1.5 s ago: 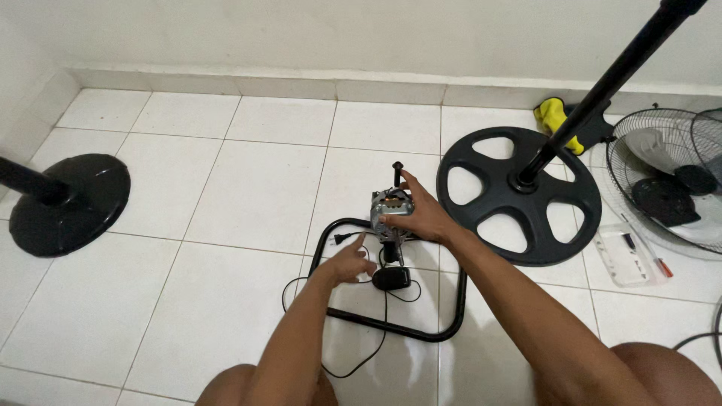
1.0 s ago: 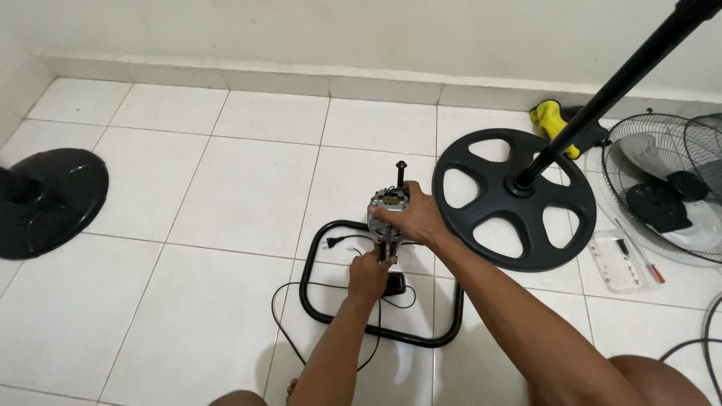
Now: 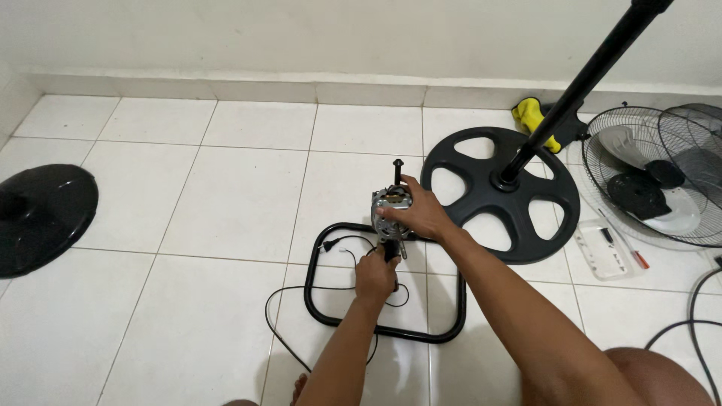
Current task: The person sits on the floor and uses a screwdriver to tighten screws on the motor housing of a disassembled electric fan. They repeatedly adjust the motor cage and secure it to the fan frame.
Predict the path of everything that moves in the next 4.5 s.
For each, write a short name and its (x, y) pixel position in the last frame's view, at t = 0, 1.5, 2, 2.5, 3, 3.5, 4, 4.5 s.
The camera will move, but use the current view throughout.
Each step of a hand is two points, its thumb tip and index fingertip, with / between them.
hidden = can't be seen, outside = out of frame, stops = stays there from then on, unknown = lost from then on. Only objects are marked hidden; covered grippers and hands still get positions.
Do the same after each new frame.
clear plastic screw tray: (604, 250) (604, 250) (624, 254) (646, 258) (608, 263) (569, 292) (559, 286) (559, 286)
left hand: (400, 258)/(386, 253) (418, 232)/(414, 215) (501, 231)/(496, 215) (566, 231)/(562, 213) (567, 250)/(564, 234) (567, 258)/(565, 242) (576, 260)/(573, 242) (590, 244)/(583, 222)
right hand: (376, 214)/(401, 176) (531, 238)/(538, 207) (633, 255)/(640, 233) (664, 286)/(680, 279) (592, 291)/(598, 276) (541, 314)/(538, 293) (656, 283)/(659, 273) outside

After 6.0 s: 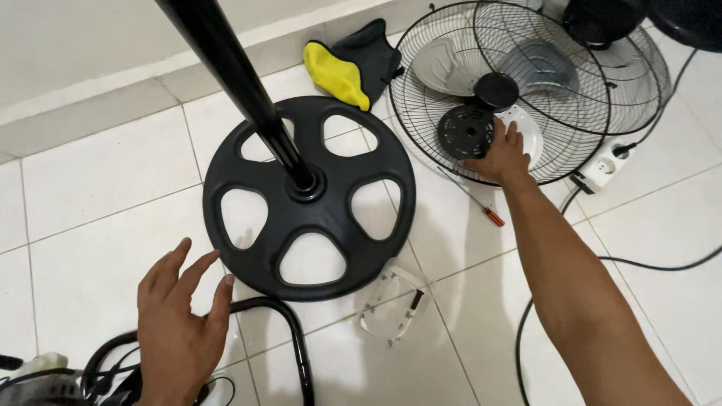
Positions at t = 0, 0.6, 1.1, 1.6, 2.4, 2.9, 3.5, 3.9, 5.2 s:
round black vented motor cover: (466, 132) (462, 89) outside outside outside outside outside outside outside
left hand: (233, 279)/(217, 257) (202, 348)/(193, 318) outside outside outside outside outside outside outside
right hand: (462, 167)/(498, 118) (456, 120)/(480, 106) outside outside outside outside outside outside outside

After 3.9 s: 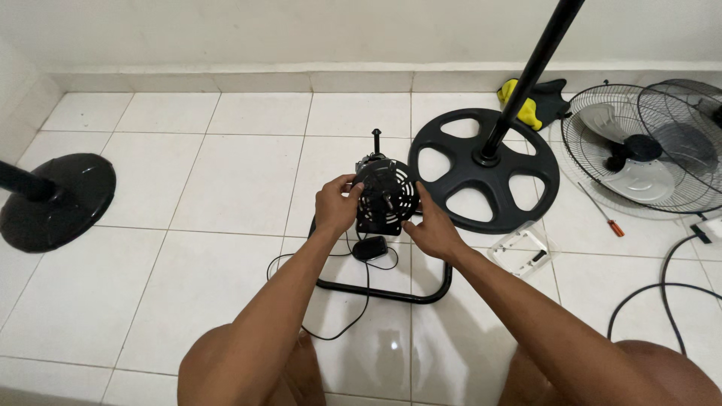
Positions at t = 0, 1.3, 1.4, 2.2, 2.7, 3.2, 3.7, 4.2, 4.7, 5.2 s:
clear plastic screw tray: (519, 253) (519, 253) (519, 253) (519, 253) (519, 253) (519, 253) (536, 251) (515, 257) (513, 269) (483, 259)
orange-handled screwdriver: (604, 213) (604, 213) (604, 213) (604, 213) (604, 213) (604, 213) (618, 211) (594, 227) (567, 235) (562, 231)
left hand: (361, 184)/(357, 177) (362, 202)/(341, 187) (363, 200)/(341, 181) (356, 186)/(345, 168) (452, 181)/(449, 163) (532, 237)/(531, 223) (519, 247)/(511, 238) (490, 256)/(488, 240) (505, 247)/(507, 241) (503, 257)/(501, 258)
right hand: (404, 225)/(422, 182) (401, 221)/(419, 177) (403, 213)/(427, 168) (411, 209)/(419, 161) (560, 189)/(585, 151) (644, 240)/(654, 229) (623, 240)/(639, 220) (603, 244)/(608, 248) (554, 243)/(556, 249) (551, 246)/(550, 249)

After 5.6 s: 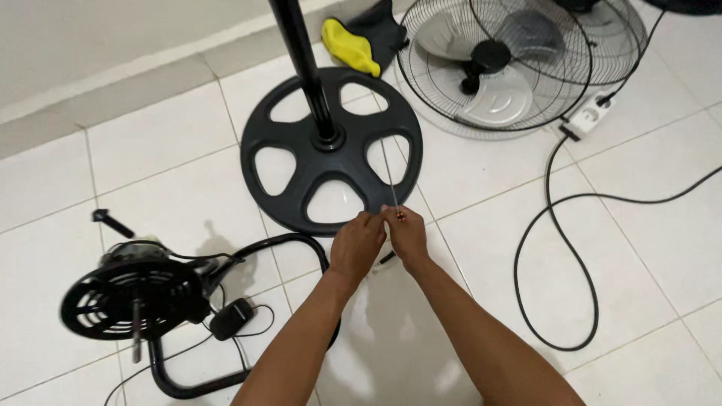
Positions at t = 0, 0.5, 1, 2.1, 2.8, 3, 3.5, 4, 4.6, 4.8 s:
round black vented motor cover: (133, 299) (133, 299) (133, 299) (125, 297) (111, 303) (105, 308) (93, 316) (77, 328) outside outside
orange-handled screwdriver: (394, 192) (281, 185) (82, 271) (165, 249) (175, 250) (171, 255) (166, 254) (166, 260) (144, 315) (114, 363)
left hand: (379, 229)/(379, 221) (192, 329)/(178, 319) outside (40, 362)/(64, 341) (62, 339)/(84, 329) (68, 342)/(88, 331) (80, 346)/(99, 342) (78, 345)/(98, 343) outside outside
right hand: (384, 207)/(384, 223) (228, 263)/(241, 280) outside (171, 299)/(164, 263) (183, 311)/(180, 268) (179, 313)/(176, 271) (178, 312)/(169, 277) (176, 315)/(166, 280) (140, 376)/(158, 352) outside

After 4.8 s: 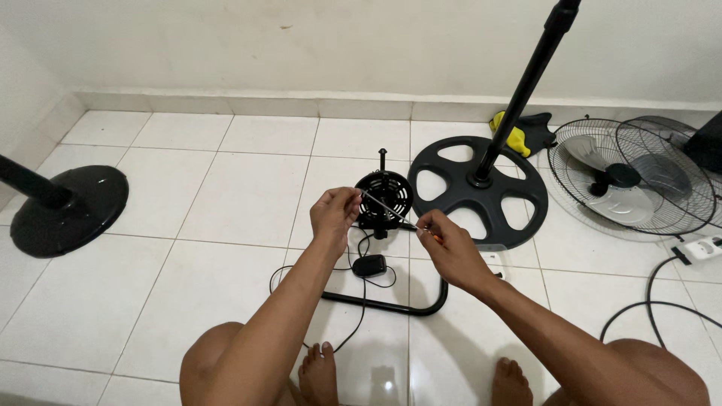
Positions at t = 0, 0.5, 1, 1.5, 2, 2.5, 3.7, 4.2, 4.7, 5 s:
orange-handled screwdriver: (404, 219) (408, 219) (412, 221) (410, 223) (401, 227) (384, 240) (387, 229) (387, 229) (388, 234) (386, 244)
small metal screw: (361, 191) (362, 189) (364, 192) (364, 195) (362, 203) (358, 213) (357, 192) (359, 194) (364, 199) hidden
left hand: (352, 190)/(352, 190) (353, 188)/(363, 188) (356, 193)/(366, 193) (355, 194)/(366, 193) (356, 198)/(363, 201) (355, 205)/(364, 204) (353, 188)/(363, 190) (354, 192)/(366, 192) (359, 197)/(369, 196) (366, 209)/(374, 209)
right hand: (419, 231)/(422, 233) (427, 234)/(426, 232) (427, 233)/(426, 232) (427, 234)/(426, 232) (418, 239)/(420, 239) (395, 256)/(397, 257) (404, 244)/(395, 250) (402, 246)/(396, 251) (401, 252)/(395, 256) (395, 260)/(392, 265)

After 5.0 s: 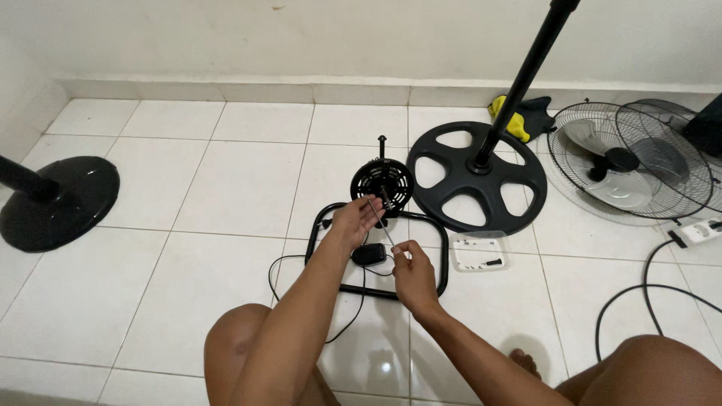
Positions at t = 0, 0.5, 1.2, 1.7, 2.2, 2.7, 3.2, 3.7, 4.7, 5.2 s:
right hand: (396, 249)/(393, 254) (390, 245)/(387, 251) (386, 241)/(384, 249) (387, 238)/(386, 247) (389, 237)/(387, 245) (390, 235)/(387, 244) (391, 235)/(388, 245) (393, 235)/(388, 244) (389, 247)/(395, 242) (395, 246)/(395, 241)

